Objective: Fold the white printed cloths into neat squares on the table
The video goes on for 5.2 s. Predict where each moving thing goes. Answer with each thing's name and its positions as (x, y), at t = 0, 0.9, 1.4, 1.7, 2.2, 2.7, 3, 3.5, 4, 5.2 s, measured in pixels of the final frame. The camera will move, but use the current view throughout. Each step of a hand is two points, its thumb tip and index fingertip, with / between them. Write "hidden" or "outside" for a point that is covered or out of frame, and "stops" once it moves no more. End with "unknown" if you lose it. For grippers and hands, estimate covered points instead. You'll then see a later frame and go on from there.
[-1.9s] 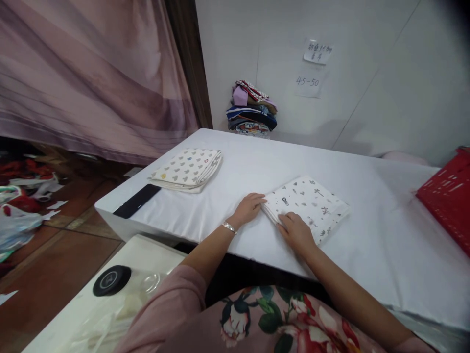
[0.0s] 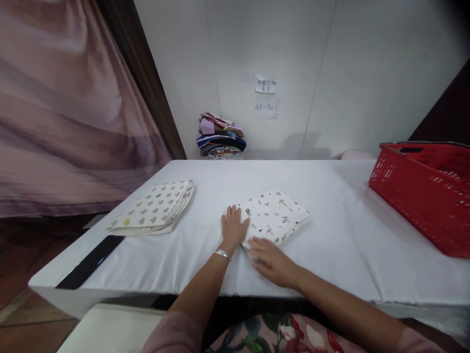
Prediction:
folded white cloths with small mixed print: (270, 217) (277, 227) (276, 232) (271, 233) (276, 233) (281, 238) stops
left hand: (247, 219)/(241, 209) (250, 220)/(242, 206) (255, 228)/(245, 215) (255, 229)/(246, 216) (245, 227)/(240, 218) (243, 269)/(244, 268) (245, 268)/(244, 266) (244, 265)/(244, 266) (240, 264)/(247, 266) (245, 267)/(246, 268)

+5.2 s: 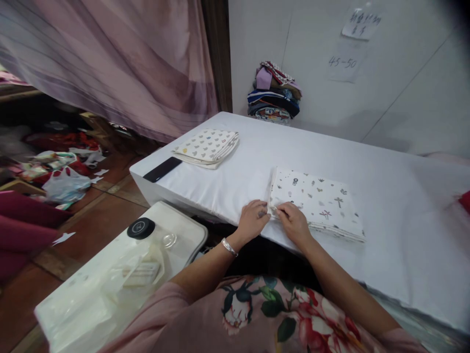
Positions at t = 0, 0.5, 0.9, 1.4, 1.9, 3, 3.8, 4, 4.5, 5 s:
folded white cloths with small mixed print: (314, 203) (314, 203) (314, 204) (314, 202) (314, 203) (313, 204) (313, 204) (313, 204) (315, 204) (304, 201)
left hand: (269, 215)/(270, 216) (269, 214)/(271, 216) (269, 212)/(271, 216) (269, 213)/(271, 216) (268, 214)/(271, 217) (268, 216)/(272, 216) (268, 214)/(270, 218) (267, 215)/(270, 219) (268, 209)/(270, 217) (269, 210)/(266, 207)
right hand: (278, 210)/(275, 213) (277, 215)/(273, 216) (278, 213)/(275, 215) (274, 214)/(273, 215) (275, 217)/(272, 215) (273, 215)/(273, 214) (278, 216)/(275, 217) (277, 219)/(276, 221) (276, 219)/(274, 221) (333, 212)/(332, 204)

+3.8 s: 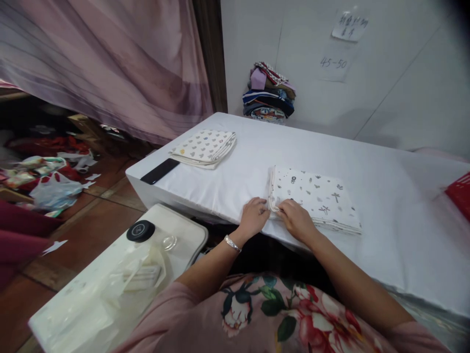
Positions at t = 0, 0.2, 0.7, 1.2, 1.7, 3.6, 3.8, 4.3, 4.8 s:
folded white cloths with small mixed print: (311, 199) (311, 199) (312, 199) (303, 197) (306, 196) (320, 180) (321, 153) (294, 179) (297, 175)
left hand: (268, 211)/(270, 215) (266, 212)/(270, 216) (268, 206)/(270, 214) (269, 208)/(265, 204) (272, 207)/(268, 190) unknown
right hand: (278, 212)/(275, 214) (277, 215)/(276, 217) (276, 216)/(274, 218) (330, 206)/(329, 199) (342, 210)/(348, 206) (367, 184)/(372, 172) (363, 163)/(377, 149) (321, 194)/(329, 187) (307, 194)/(300, 193)

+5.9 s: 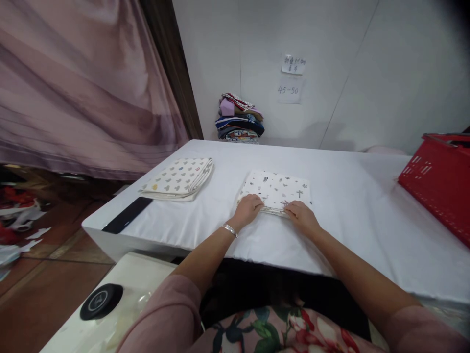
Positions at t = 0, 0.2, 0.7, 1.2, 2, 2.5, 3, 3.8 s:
left hand: (263, 205)/(264, 209) (263, 208)/(265, 207) (263, 207)/(265, 207) (266, 208)/(268, 208) (266, 209)/(268, 208) (265, 207)/(267, 209) (249, 207)/(252, 206) (243, 203)/(240, 204)
right hand: (287, 209)/(283, 212) (286, 211)/(282, 212) (286, 211)/(283, 213) (287, 211)/(283, 212) (286, 212)/(281, 211) (286, 212)/(281, 212) (287, 215)/(281, 214) (277, 212)/(272, 211)

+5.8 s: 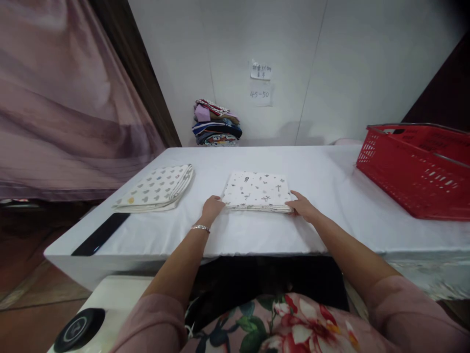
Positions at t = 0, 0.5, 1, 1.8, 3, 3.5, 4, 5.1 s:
folded white cloths with small mixed print: (256, 191) (258, 191) (256, 191) (257, 194) (270, 204) (273, 204) (274, 204) (272, 195)
left hand: (223, 206)/(221, 199) (230, 205)/(237, 199) (283, 210)/(285, 206) (269, 206)/(268, 204) (257, 207)/(252, 200) (252, 195)/(245, 188) (244, 189)/(233, 186) (241, 185)/(239, 187)
right hand: (285, 203)/(290, 192) (291, 201)/(293, 197) (291, 210)/(291, 197) (286, 207)/(291, 198) (285, 205)/(284, 198) (283, 192)/(283, 185) unknown

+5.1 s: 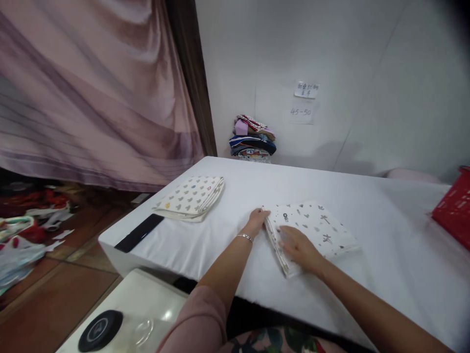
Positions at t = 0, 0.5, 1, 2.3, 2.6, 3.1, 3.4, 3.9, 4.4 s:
folded white cloths with small mixed print: (307, 233) (300, 234) stops
left hand: (271, 211)/(268, 212) (259, 226)/(257, 214) (252, 223)/(258, 218) (249, 222)/(257, 217) (250, 224)/(258, 217) (256, 232)/(265, 230) (255, 231)/(262, 227) (255, 221)/(252, 234) (259, 224)/(255, 235)
right hand: (283, 240)/(278, 227) (284, 279)/(277, 256) (289, 280)/(279, 260) (285, 279)/(275, 261) (287, 280)/(276, 262) (289, 280)/(275, 263) (289, 281)/(276, 264) (285, 272)/(277, 257) (267, 259)/(262, 240)

